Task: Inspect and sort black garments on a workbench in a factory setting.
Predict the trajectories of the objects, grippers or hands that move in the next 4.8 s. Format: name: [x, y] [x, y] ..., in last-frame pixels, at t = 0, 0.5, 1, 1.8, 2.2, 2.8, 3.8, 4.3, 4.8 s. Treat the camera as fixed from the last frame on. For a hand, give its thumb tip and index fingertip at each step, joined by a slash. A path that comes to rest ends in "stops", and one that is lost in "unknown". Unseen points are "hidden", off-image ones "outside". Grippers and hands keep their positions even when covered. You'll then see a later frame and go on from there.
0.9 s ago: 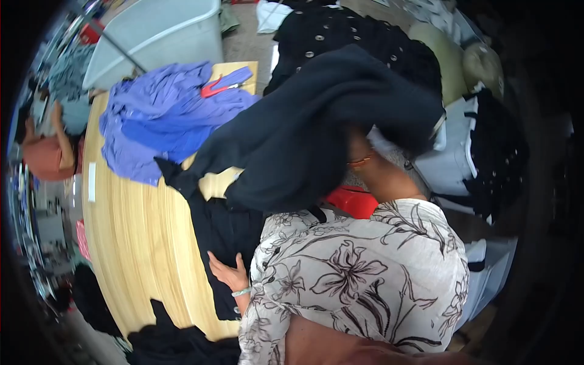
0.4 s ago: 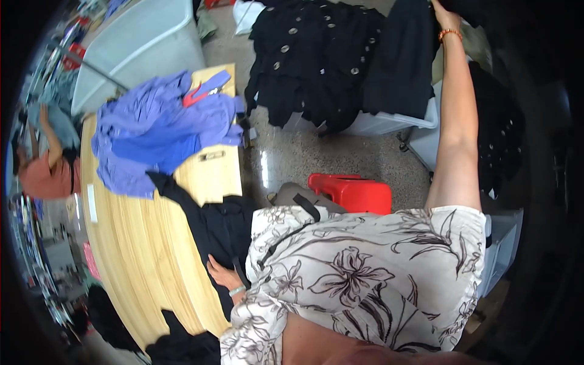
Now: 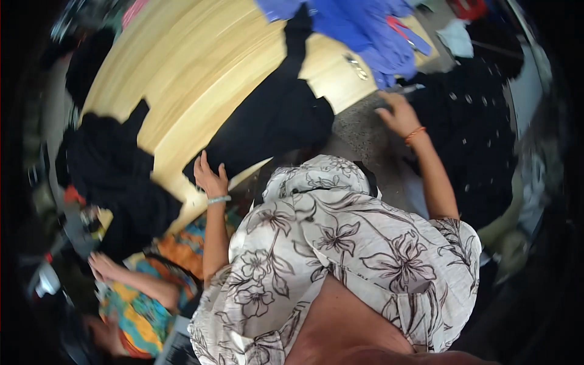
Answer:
black buttoned garment: [269, 119] [261, 130] [253, 104] [238, 101] [256, 101] [251, 97] [263, 96] [261, 95] [256, 96]
left hand: [222, 165]/[203, 150] [216, 186]/[208, 175] [182, 152]/[177, 147] [171, 148]/[166, 141] [214, 162]/[204, 151] [205, 174]/[204, 164] [210, 161]/[207, 166] [205, 147]/[200, 144] [214, 148]/[215, 148]
right hand: [384, 109]/[384, 93] [316, 111]/[303, 103] [305, 52]/[293, 49] [275, 28]/[255, 21] [305, 69]/[293, 55] [308, 66]/[319, 71] [213, 165]/[213, 156] [218, 154]/[216, 149] [216, 154]/[207, 144]

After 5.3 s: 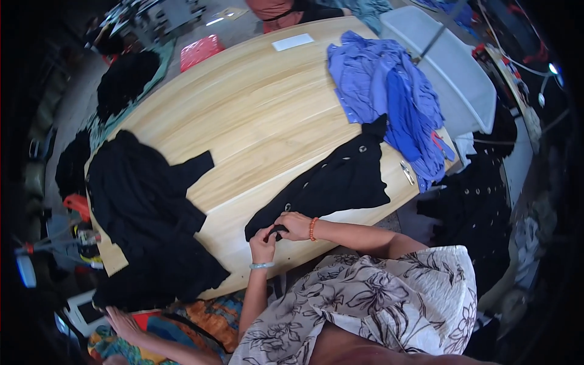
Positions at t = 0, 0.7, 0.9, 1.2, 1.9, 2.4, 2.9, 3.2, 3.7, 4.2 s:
left hand: [273, 234]/[272, 226] [264, 239]/[264, 234] [279, 220]/[277, 213] [286, 221]/[286, 218] [278, 227]/[279, 220] [279, 232]/[282, 226] [285, 233]/[280, 231] [296, 206]/[297, 201] [309, 216]/[309, 215] [311, 215]/[311, 216]
right hand: [281, 234]/[277, 226] [301, 228]/[303, 227] [302, 229]/[301, 228] [298, 228]/[298, 225] [287, 227]/[288, 223] [297, 233]/[292, 230] [314, 224]/[317, 222] [315, 218]/[316, 217] [317, 223]/[317, 217] [319, 223]/[316, 212]

